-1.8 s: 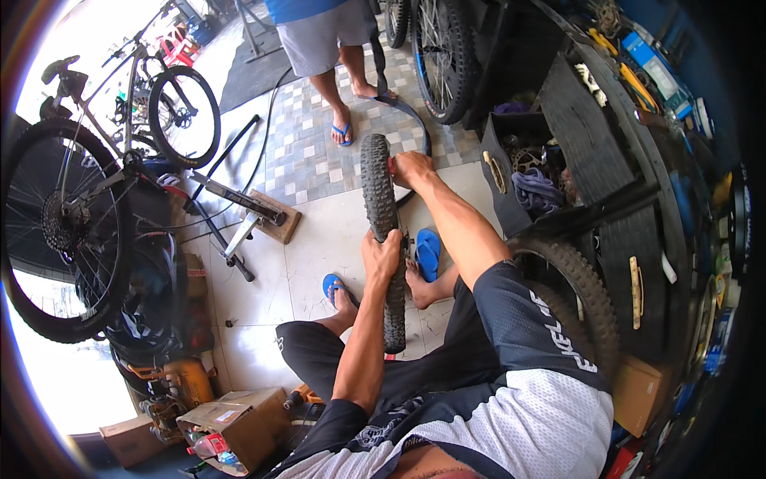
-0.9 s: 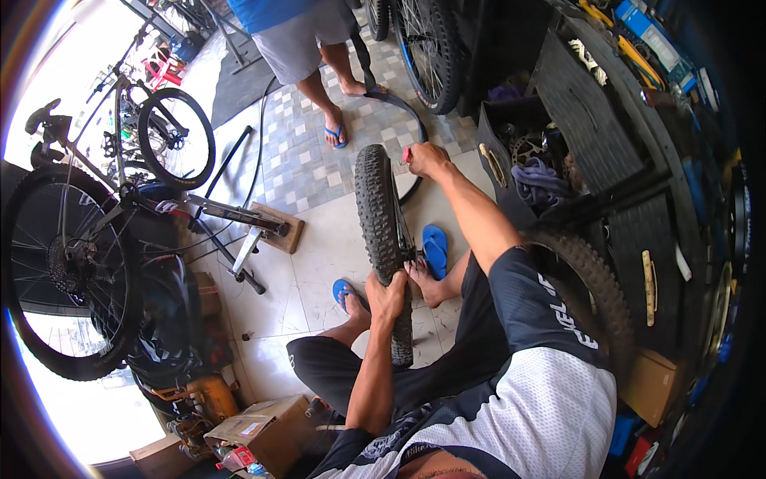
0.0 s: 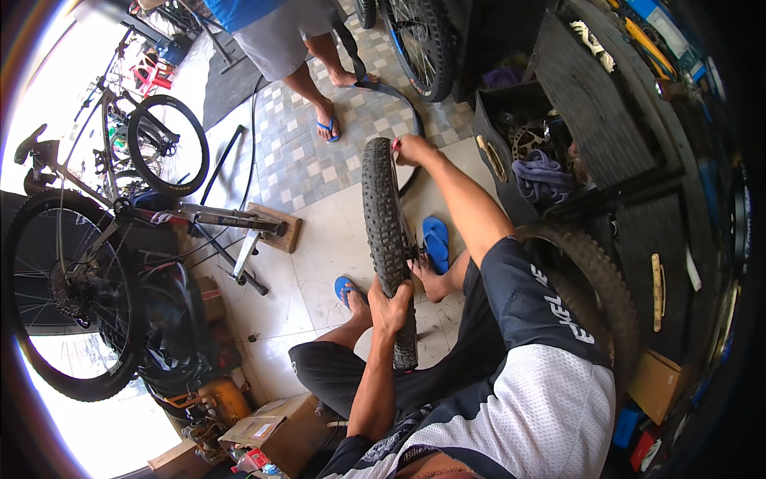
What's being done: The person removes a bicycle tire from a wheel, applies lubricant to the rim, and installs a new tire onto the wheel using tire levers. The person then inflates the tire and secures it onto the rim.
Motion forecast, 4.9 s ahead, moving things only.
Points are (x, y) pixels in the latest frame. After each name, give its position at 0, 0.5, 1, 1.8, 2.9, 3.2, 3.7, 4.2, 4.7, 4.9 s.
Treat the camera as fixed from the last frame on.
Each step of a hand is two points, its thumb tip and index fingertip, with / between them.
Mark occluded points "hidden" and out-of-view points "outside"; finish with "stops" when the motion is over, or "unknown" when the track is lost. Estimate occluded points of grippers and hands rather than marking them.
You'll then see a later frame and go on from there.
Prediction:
bicycle wheel with knobby black tire: (390, 248) (391, 248) (391, 249) (360, 248) (342, 238) (342, 242) (336, 246) (334, 250) stops
pink-handled hand tool: (396, 147) (476, 128) (732, 195) (722, 247) stops
left hand: (405, 282)/(400, 278) (389, 250)/(388, 256) (377, 224)/(374, 229) (349, 253)/(347, 246) (299, 253)/(281, 248) (291, 259)/(275, 251) (278, 268)/(263, 258) (262, 273)/(249, 267) (255, 281)/(247, 274) (255, 276)/(245, 270)
right hand: (398, 159)/(401, 155) (475, 149)/(473, 119) (725, 203)/(735, 202) (381, 215)/(356, 194) (364, 211)/(354, 186) (409, 217)/(396, 185) (401, 216)/(397, 189) (419, 225)/(423, 205) (427, 239)/(426, 212) (432, 240)/(436, 222)

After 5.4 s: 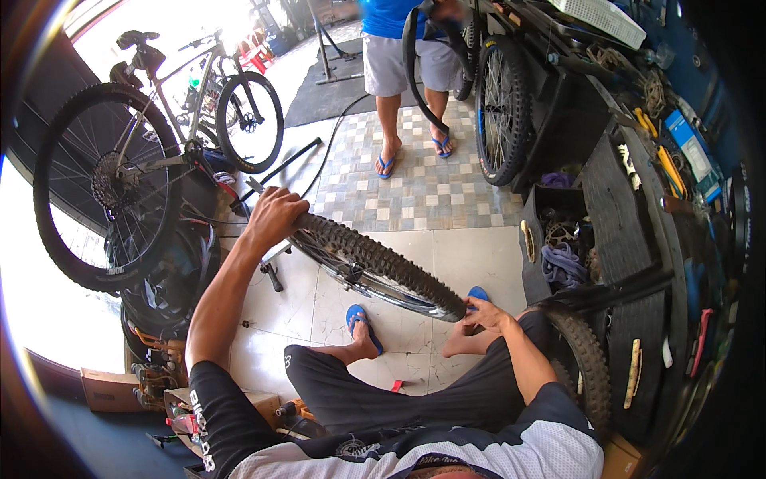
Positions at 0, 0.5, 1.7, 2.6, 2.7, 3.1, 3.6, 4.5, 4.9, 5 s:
bicycle wheel with knobby black tire: (371, 268) (347, 246) (283, 255) (241, 227) (241, 227) (254, 219) (282, 204) (302, 206) (313, 230) (315, 237)
left hand: (298, 222)/(300, 215) (283, 201)/(290, 196) (174, 229)/(175, 216) (92, 228)/(102, 218) (106, 209)/(115, 211) (115, 198)/(118, 191) (89, 213)/(94, 205) (111, 252)/(109, 250) (152, 268)/(141, 246) (161, 266)/(152, 246)
right hand: (460, 319)/(455, 305) (410, 308)/(400, 323) (392, 289)/(381, 303) (382, 257)/(372, 261) (382, 258)/(372, 262) (388, 261)/(372, 264) (420, 244)/(401, 246) (467, 215)/(449, 207) (468, 200)/(458, 187) (467, 201)/(458, 187)

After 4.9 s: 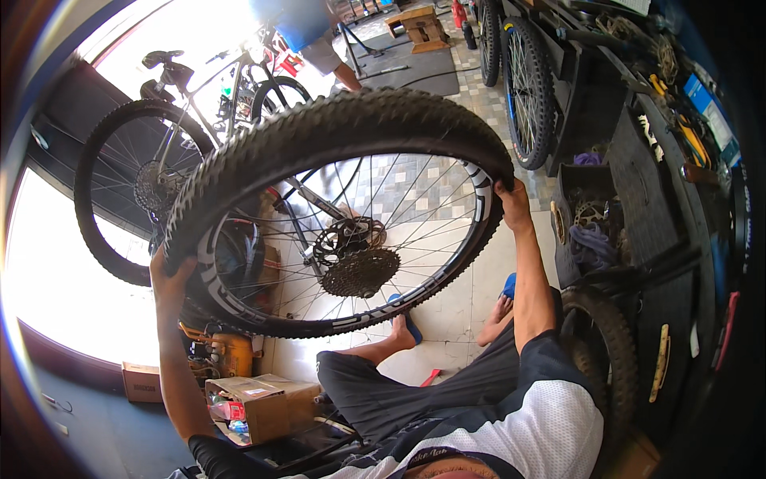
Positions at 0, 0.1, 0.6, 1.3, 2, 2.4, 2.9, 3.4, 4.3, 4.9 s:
bicycle wheel with knobby black tire: (341, 218) (344, 225) (368, 219) (388, 241) (416, 259) (406, 259) (406, 260) (410, 257) (420, 257) (420, 261)
left hand: (193, 259)/(183, 242) (202, 258)/(193, 241) (232, 254)/(229, 241) (294, 255)/(293, 251) (340, 274)/(336, 263) (397, 258)/(375, 219) (420, 243)/(398, 234) (392, 246)/(377, 228) (389, 253)/(368, 235) (368, 234)/(351, 215)
right hand: (494, 182)/(485, 171) (493, 184)/(485, 170) (494, 171)/(501, 152) (478, 188)/(488, 170) (480, 229)/(487, 221) (452, 238)/(460, 228) (439, 249)/(447, 223) (445, 236)/(450, 219) (445, 228)/(446, 212) (455, 230)/(451, 217)

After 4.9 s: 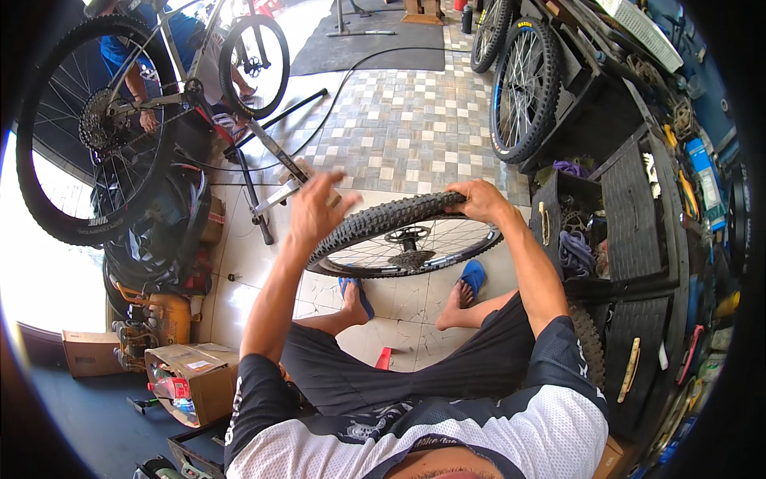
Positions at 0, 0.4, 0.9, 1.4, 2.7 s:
bicycle wheel with knobby black tire: (405, 236) (412, 232) (414, 218) (412, 215) (440, 233)
left hand: (363, 199)/(344, 175) (393, 219)/(374, 204) (400, 202)/(382, 175) (402, 182)/(384, 190) (402, 198)/(386, 203)
right hand: (448, 210)/(445, 195) (454, 204)/(455, 181) (419, 192)/(425, 181) (410, 180)/(423, 174) (413, 203)/(428, 197)

